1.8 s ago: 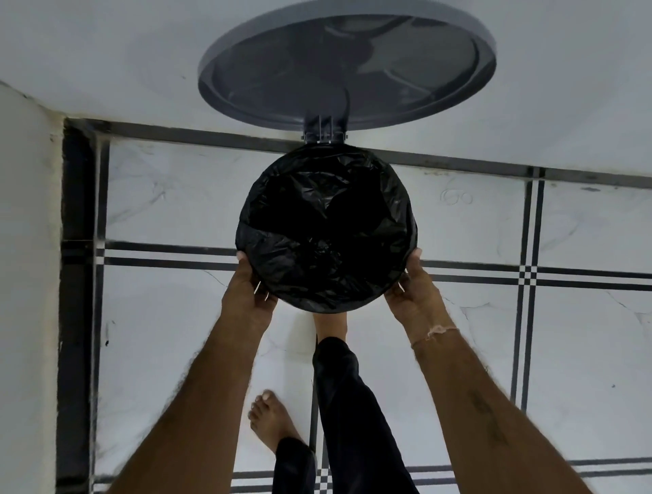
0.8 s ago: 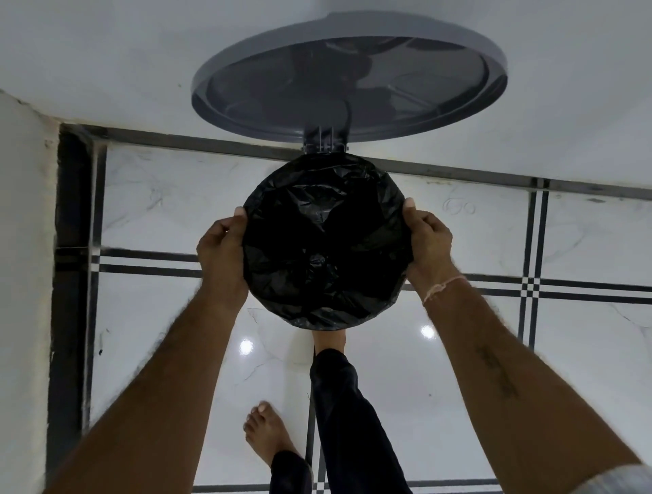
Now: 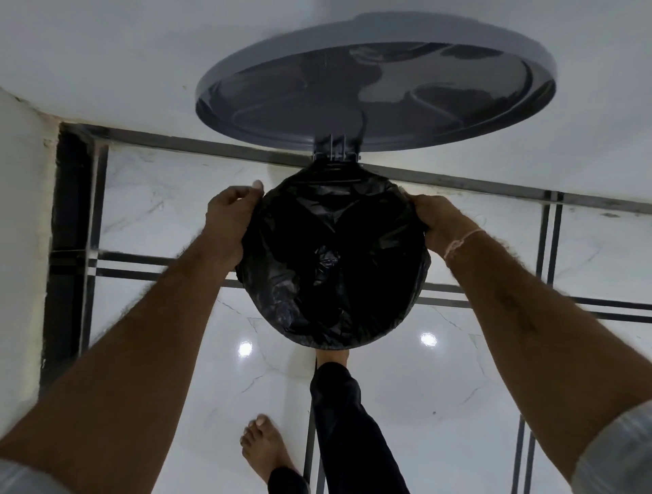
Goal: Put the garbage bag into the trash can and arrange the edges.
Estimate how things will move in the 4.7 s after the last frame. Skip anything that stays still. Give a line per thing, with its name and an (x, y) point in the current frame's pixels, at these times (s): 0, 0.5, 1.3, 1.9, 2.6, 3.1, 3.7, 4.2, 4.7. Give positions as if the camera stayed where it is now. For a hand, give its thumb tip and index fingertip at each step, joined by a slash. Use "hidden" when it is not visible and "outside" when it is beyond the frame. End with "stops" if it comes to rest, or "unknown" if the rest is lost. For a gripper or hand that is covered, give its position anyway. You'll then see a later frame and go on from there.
left hand: (262, 180)/(268, 193) (256, 217)/(258, 193) (253, 216)/(255, 193) (254, 216)/(257, 195) (263, 189)/(274, 207) (275, 185)/(285, 190) (280, 177)/(281, 191) (281, 178)/(282, 193) (281, 178)/(282, 182)
right hand: (394, 190)/(393, 206) (301, 237)/(307, 223) (283, 266)/(285, 274) (316, 237)/(320, 219) (389, 181)/(370, 198) (383, 191)/(383, 193) (397, 179)/(408, 175) (400, 189)/(409, 183) (390, 181)/(390, 197)

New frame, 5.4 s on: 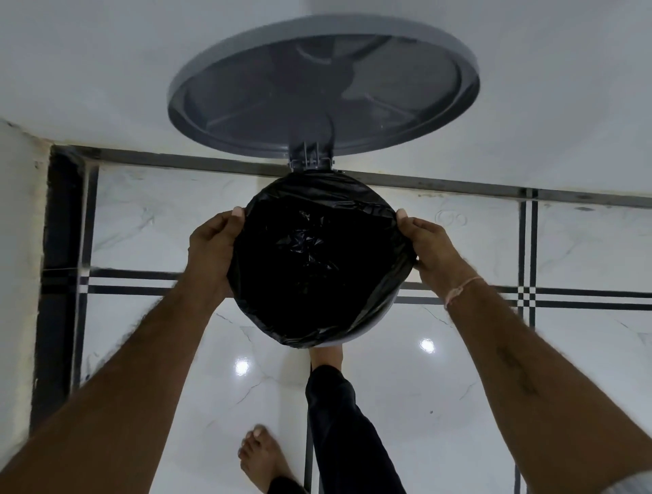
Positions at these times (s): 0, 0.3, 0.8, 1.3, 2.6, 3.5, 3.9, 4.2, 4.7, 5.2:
left hand: (241, 212)/(253, 217) (233, 210)/(249, 221) (231, 278)/(243, 281) (265, 319)/(272, 316) (280, 316)/(282, 312) (227, 303)/(262, 301) (276, 316)/(292, 311) (255, 313)/(272, 309) (244, 286)/(258, 286) (234, 275)/(246, 277)
right hand: (396, 211)/(387, 230) (396, 215)/(390, 231) (407, 264)/(406, 268) (400, 276)/(396, 283) (406, 295)/(388, 302) (403, 289)/(389, 290) (373, 309)/(349, 305) (405, 291)/(370, 294) (401, 271)/(383, 276) (401, 254)/(385, 264)

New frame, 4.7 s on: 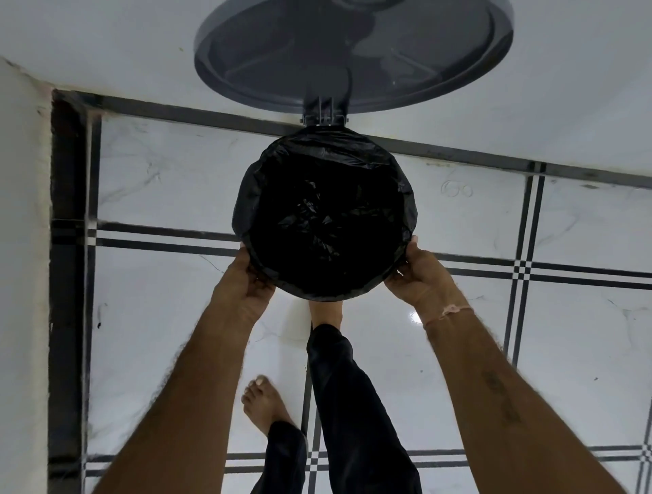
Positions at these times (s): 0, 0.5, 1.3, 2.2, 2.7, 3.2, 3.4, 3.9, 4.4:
left hand: (255, 242)/(267, 243) (244, 231)/(256, 233) (241, 215)/(243, 218) (257, 166)/(263, 175) (267, 146)/(282, 155) (272, 139)/(278, 143) (290, 130)/(293, 140) (284, 136)/(298, 143) (269, 129)/(279, 156)
right hand: (406, 235)/(389, 240) (408, 219)/(392, 228) (411, 216)/(407, 213) (394, 157)/(392, 176) (398, 155)/(383, 156) (383, 138)/(374, 156) (379, 124)/(366, 147) (361, 135)/(364, 154) (364, 137)/(365, 154)

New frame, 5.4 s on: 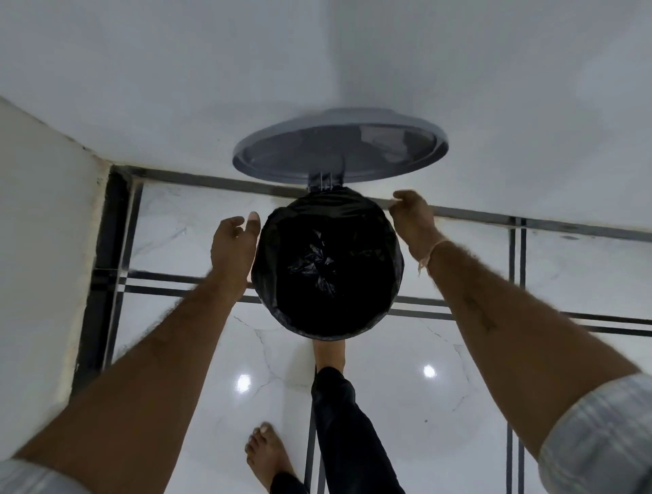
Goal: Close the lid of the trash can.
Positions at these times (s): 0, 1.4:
gray trash can lid: (340, 148) (330, 274)
left hand: (253, 209)/(246, 219) (311, 305)/(267, 271)
right hand: (391, 208)/(387, 200) (361, 296)/(393, 257)

